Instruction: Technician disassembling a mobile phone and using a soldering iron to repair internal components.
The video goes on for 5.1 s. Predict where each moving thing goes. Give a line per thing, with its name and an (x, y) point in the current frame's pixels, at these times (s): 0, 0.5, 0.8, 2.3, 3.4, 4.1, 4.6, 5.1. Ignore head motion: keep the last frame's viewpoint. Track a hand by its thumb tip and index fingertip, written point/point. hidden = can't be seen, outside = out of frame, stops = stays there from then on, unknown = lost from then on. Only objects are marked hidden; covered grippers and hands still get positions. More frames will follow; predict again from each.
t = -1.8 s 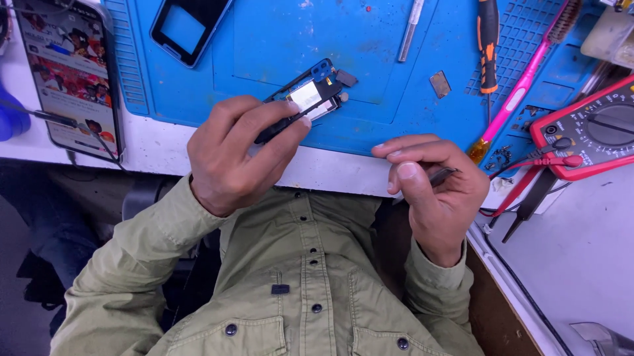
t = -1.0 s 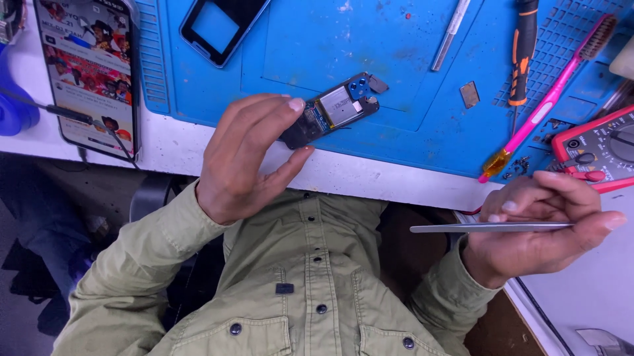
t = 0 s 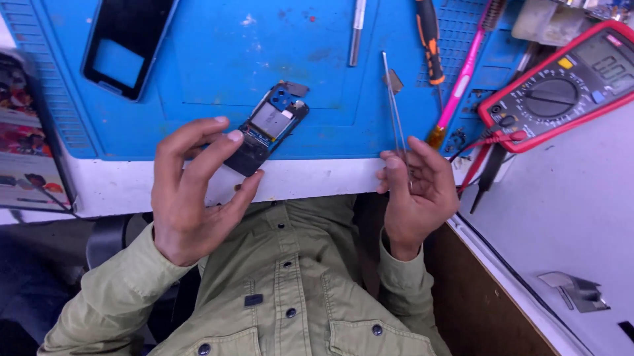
metal tweezers: (395, 119) (380, 103) (378, 100) (257, 257) (319, 197) (302, 182) (300, 177) (300, 175)
left hand: (257, 169)/(235, 137) (268, 175)/(248, 145) (266, 176)/(247, 150) (276, 258)/(279, 248) (236, 146)/(230, 131) (229, 138)/(226, 128) stops
right hand: (396, 156)/(414, 141) (379, 144)/(395, 132) (378, 150)/(394, 137) (286, 207)/(286, 210) (294, 186)/(297, 161) (274, 171)/(271, 160) (275, 168)/(271, 153) (274, 166)/(270, 152)

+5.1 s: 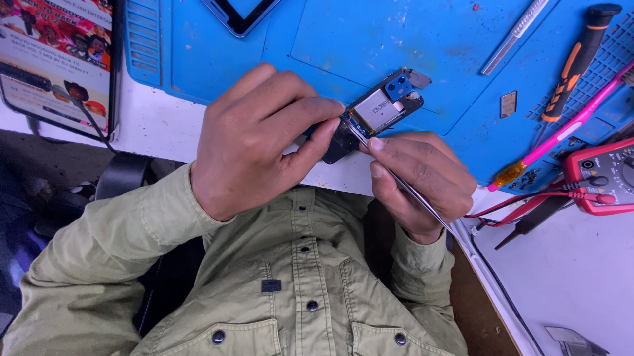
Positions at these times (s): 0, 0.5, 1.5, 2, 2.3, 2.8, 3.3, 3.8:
small disassembled black phone: (369, 116) (368, 116) (369, 116) (368, 115) (369, 115) (368, 116) (374, 123) (379, 106)
metal tweezers: (405, 185) (415, 180) (415, 181) (413, 180) (412, 181) (416, 183) (465, 201) (476, 187)
left hand: (338, 116)/(338, 110) (339, 119)/(337, 109) (338, 120)/(338, 109) (339, 118)/(337, 109) (339, 117)/(338, 109) (340, 119)/(339, 110) (348, 146)/(352, 120) (355, 172)/(370, 135)
right hand: (375, 165)/(375, 148) (377, 158)/(378, 140) (381, 164)/(383, 147) (380, 162)/(380, 147) (378, 164)/(377, 147) (379, 165)/(380, 148) (436, 173)/(442, 138) (453, 178)/(450, 124)

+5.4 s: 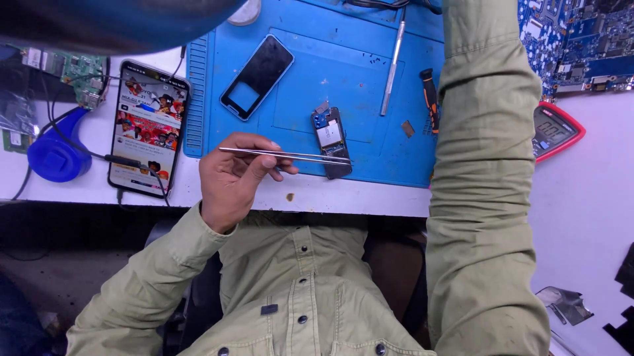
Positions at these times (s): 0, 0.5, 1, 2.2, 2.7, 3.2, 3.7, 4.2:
metal tweezers: (285, 155) (289, 148) (286, 129) (281, 124) (265, 110) (306, 119) (305, 117) (295, 117)
orange-handled soldering iron: hidden hidden (432, 181) (409, 186) (423, 174) (383, 171) (381, 158) (373, 155)
left hand: (274, 157)/(277, 147) (283, 157)/(283, 142) (283, 135)/(287, 123) (286, 136)/(291, 125) (268, 124)/(273, 115) (327, 131)/(328, 120) (330, 129)/(329, 117) (329, 120)/(317, 103)

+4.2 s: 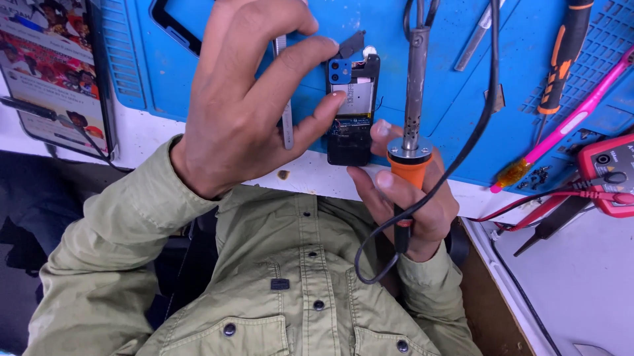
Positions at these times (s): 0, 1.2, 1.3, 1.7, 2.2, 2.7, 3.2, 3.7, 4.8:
small disassembled black phone: (352, 110) (352, 95) stops
metal tweezers: (282, 74) (267, 77) (257, 79) (182, 115) (206, 96) (222, 90) (214, 83) (209, 81) (210, 89)
orange-handled soldering iron: (410, 153) (424, 161) (423, 173) (476, 197) (472, 185) (456, 188) stops
left hand: (345, 84)/(326, 48) (314, 81)/(321, 56) (286, 81)/(303, 82) (235, 132)/(249, 105) (265, 122)/(286, 108) (279, 109)/(296, 89) (276, 109)/(291, 89) (277, 111)/(289, 87) (279, 115)/(292, 89)
right hand: (349, 178)/(383, 174) (381, 204)/(398, 190) (437, 231)/(431, 207) (556, 228)/(497, 174) (520, 233)/(493, 167) (500, 217)/(486, 179) (500, 216)/(483, 172) (500, 212)/(485, 172) (495, 211)/(482, 172)

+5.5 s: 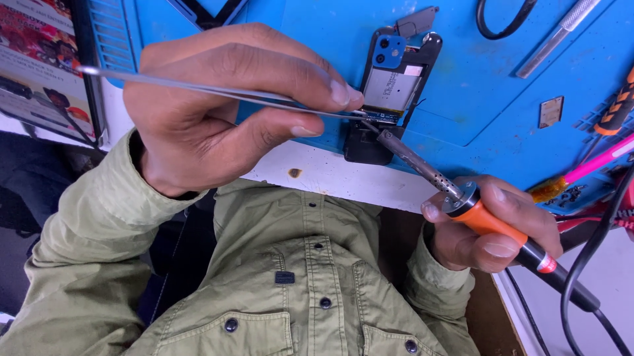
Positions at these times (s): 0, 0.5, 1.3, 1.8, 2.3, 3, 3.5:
metal tweezers: (228, 93) (226, 95) (225, 98) (219, 103) (208, 105) (201, 103) (204, 108)
left hand: (305, 126)/(328, 96) (306, 125)/(329, 98) (309, 127)/(330, 98) (312, 127)/(331, 100) (304, 131)/(320, 100) (300, 131)/(318, 96) (297, 131)/(315, 104)

